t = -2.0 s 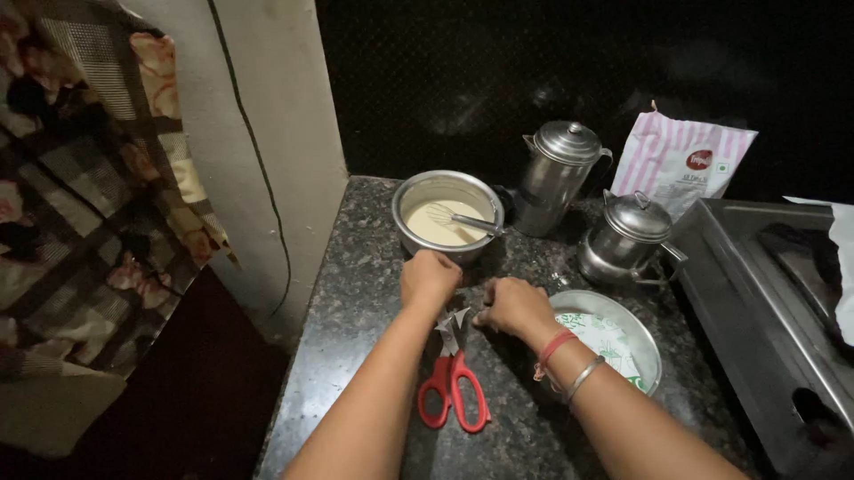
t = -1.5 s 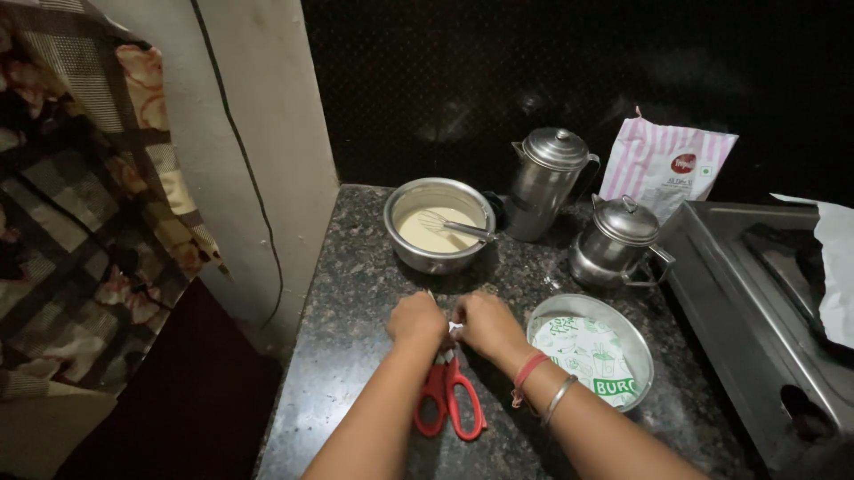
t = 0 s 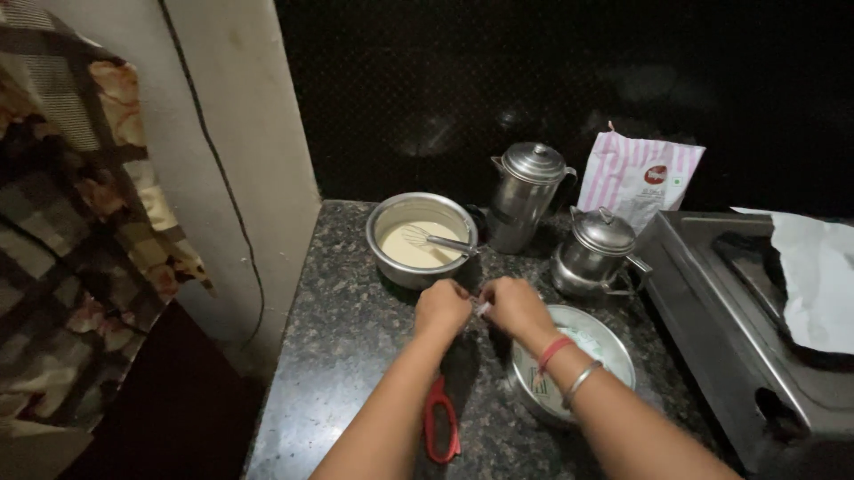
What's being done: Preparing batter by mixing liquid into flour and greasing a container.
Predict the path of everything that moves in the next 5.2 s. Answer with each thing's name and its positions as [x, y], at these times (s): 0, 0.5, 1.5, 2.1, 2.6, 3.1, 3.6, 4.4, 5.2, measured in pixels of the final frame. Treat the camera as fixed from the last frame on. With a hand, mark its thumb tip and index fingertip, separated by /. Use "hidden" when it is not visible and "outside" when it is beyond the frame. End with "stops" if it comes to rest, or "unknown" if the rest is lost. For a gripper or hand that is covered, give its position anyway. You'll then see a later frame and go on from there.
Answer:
small steel pot lid: [603, 231] [603, 231] [601, 232] [594, 237] [595, 240] [587, 237] [580, 227] [535, 259] [532, 277]
small white paper scraps: [479, 308] [490, 299] [512, 279] [512, 279] [512, 279] [512, 279] hidden hidden hidden
left hand: [462, 301]/[462, 296] [565, 248]/[560, 207] [590, 225]/[585, 213] [613, 236]/[594, 226] [587, 215]/[585, 208] [584, 224]/[578, 208] [584, 200]/[563, 211] [551, 223]/[519, 232] [541, 314]/[528, 280]
right hand: [486, 312]/[483, 300] [584, 241]/[610, 191] [619, 245]/[607, 258] [604, 259]/[603, 272] [613, 254]/[606, 274] [606, 254]/[599, 274] [600, 258]/[600, 277] [624, 284]/[630, 295] [625, 290]/[626, 294]

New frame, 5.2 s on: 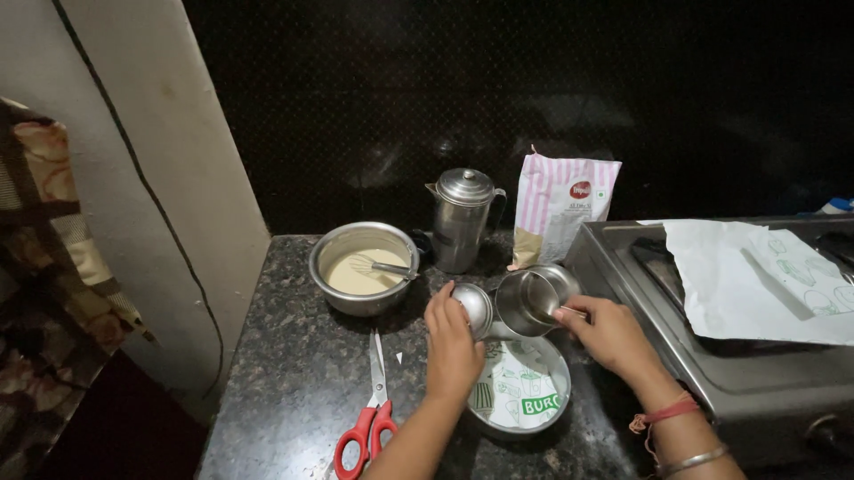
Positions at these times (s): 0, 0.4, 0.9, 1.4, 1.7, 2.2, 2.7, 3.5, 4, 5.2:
small steel oil pot: [536, 300] [570, 321] [568, 322] [552, 310] [549, 308] [543, 306] [533, 308] [530, 309] [527, 313] [542, 320]
small steel pot lid: [468, 308] [455, 304] [452, 295] [452, 294] [451, 295] [447, 292] [438, 283] [439, 282] [441, 284] [459, 285]
left hand: [483, 344]/[464, 312] [464, 343]/[447, 306] [463, 330]/[443, 292] [462, 330]/[442, 293] [463, 330]/[443, 294] [461, 329]/[441, 290] [466, 328]/[434, 279] [461, 322]/[437, 284] [457, 326]/[437, 282] [478, 283]/[441, 278]
right hand: [559, 313]/[563, 316] [565, 295]/[579, 278] [520, 300]/[526, 290] [500, 300]/[502, 291] [495, 302]/[494, 295] [478, 326]/[479, 303] [463, 318]/[457, 300] [466, 322]/[459, 304] [466, 327]/[464, 305] [508, 301]/[519, 302]

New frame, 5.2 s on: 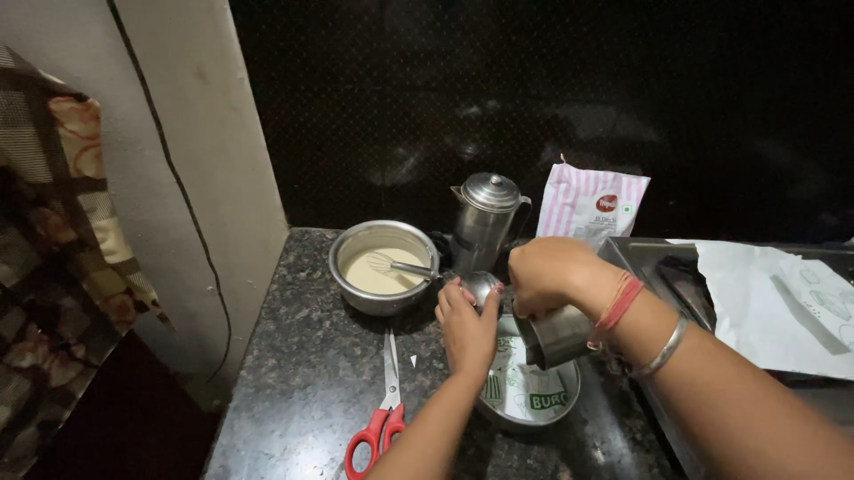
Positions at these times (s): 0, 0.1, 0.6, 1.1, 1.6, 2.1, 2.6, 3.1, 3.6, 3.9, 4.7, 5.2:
small steel oil pot: [566, 333] [567, 334] [576, 326] [574, 321] [583, 324] [578, 333] [572, 334] [563, 344] [565, 321] [565, 313] [556, 318] [550, 318]
small steel pot lid: [479, 291] [480, 290] [480, 289] [481, 288] [483, 289] [484, 290] [484, 288] [488, 287] [520, 285] [518, 275] [522, 265] [522, 260]
left hand: [499, 291]/[461, 282] [499, 290]/[460, 281] [500, 291]/[463, 281] [491, 292]/[460, 280] [498, 289]/[463, 283] [497, 288]/[464, 281] [498, 288]/[466, 281] [496, 283]/[465, 278] [524, 265]/[500, 270] [540, 262]/[496, 256] [547, 258]/[497, 248] [549, 256]/[502, 244]
right hand: [532, 311]/[543, 313] [529, 312]/[541, 314] [530, 313]/[531, 303] [515, 323]/[517, 314] [526, 321]/[519, 308] [520, 328]/[521, 314] [516, 327]/[517, 312] [530, 324]/[544, 312] [568, 260]/[572, 281] [563, 257]/[580, 278] [561, 254]/[567, 275] [565, 258]/[565, 268]

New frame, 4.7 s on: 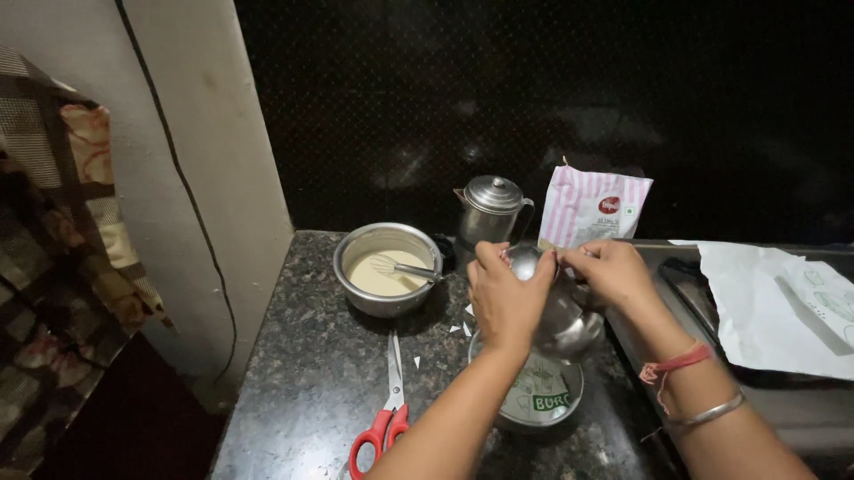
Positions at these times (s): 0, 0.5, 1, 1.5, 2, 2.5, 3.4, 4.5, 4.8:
small steel oil pot: [560, 317] [555, 318] [549, 313] [570, 279] [554, 289] [548, 283] stops
small steel pot lid: [526, 264] [526, 259] [541, 255] [572, 243] [562, 261] stops
round green-printed paper liner: [530, 385] [530, 385] [530, 385] [530, 385] [530, 385] [530, 385] [515, 381] [510, 366] [511, 358]
left hand: [551, 258]/[501, 248] [553, 255]/[506, 243] [564, 250]/[520, 229] [513, 277]/[503, 261] [481, 339]/[493, 313] [483, 334]/[493, 315] [486, 328]/[493, 316] [484, 324]/[481, 321] [483, 323]/[482, 318]
right hand: [565, 254]/[572, 274] [569, 258]/[569, 267] [583, 258]/[594, 270] [619, 258]/[619, 265] [603, 285]/[606, 297] [527, 313]/[526, 304] [516, 362]/[520, 346] [515, 411]/[502, 377] [488, 396]/[490, 353]

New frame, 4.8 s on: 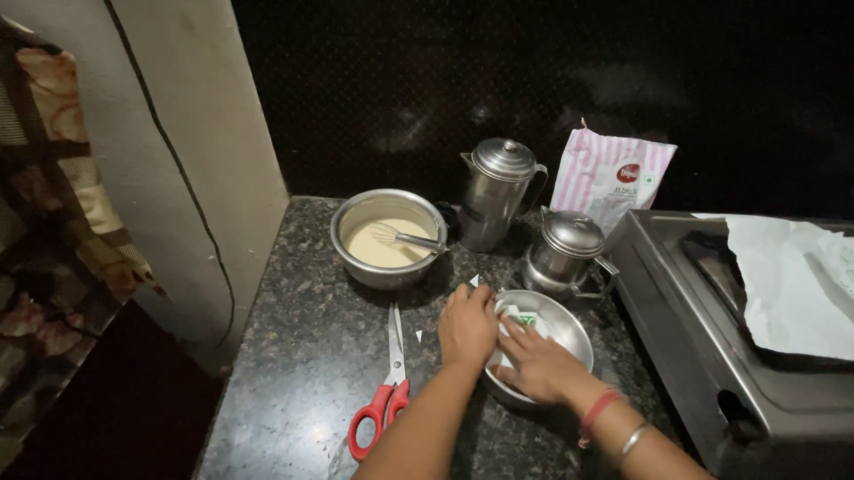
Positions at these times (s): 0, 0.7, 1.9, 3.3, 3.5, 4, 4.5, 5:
round green-printed paper liner: [519, 336] [523, 339] [528, 346] [538, 335] [526, 367] [503, 363] [515, 355] [525, 332]
right hand: [495, 375]/[496, 330] [510, 377]/[493, 355] [536, 373]/[525, 371] [508, 352]/[531, 320] [521, 358]/[551, 381] [519, 378]/[505, 372] [538, 390]/[492, 373] [494, 364]/[517, 313]

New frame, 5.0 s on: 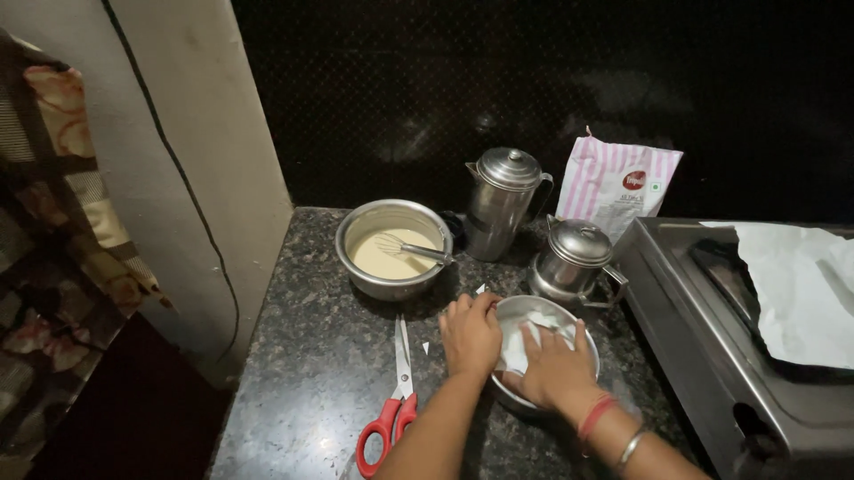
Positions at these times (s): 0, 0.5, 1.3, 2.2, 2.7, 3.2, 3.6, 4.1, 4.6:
round green-printed paper liner: [531, 343] [512, 379] [539, 350] [531, 332] [543, 336] [544, 350] [541, 347] [534, 342] [533, 343]
left hand: [494, 310]/[498, 303] [491, 309]/[494, 302] [490, 322]/[487, 314] [488, 311]/[470, 290] [509, 346]/[495, 292] [505, 319]/[503, 306] [496, 341]/[487, 328] [492, 333]/[486, 321] [492, 330]/[487, 316]
right hand: [499, 374]/[522, 323] [509, 370]/[533, 393] [557, 347]/[536, 340] [550, 338]/[556, 317] [577, 341]/[570, 328] [571, 343]/[564, 337] [527, 388]/[508, 340] [515, 365]/[521, 322] [519, 363]/[527, 325]

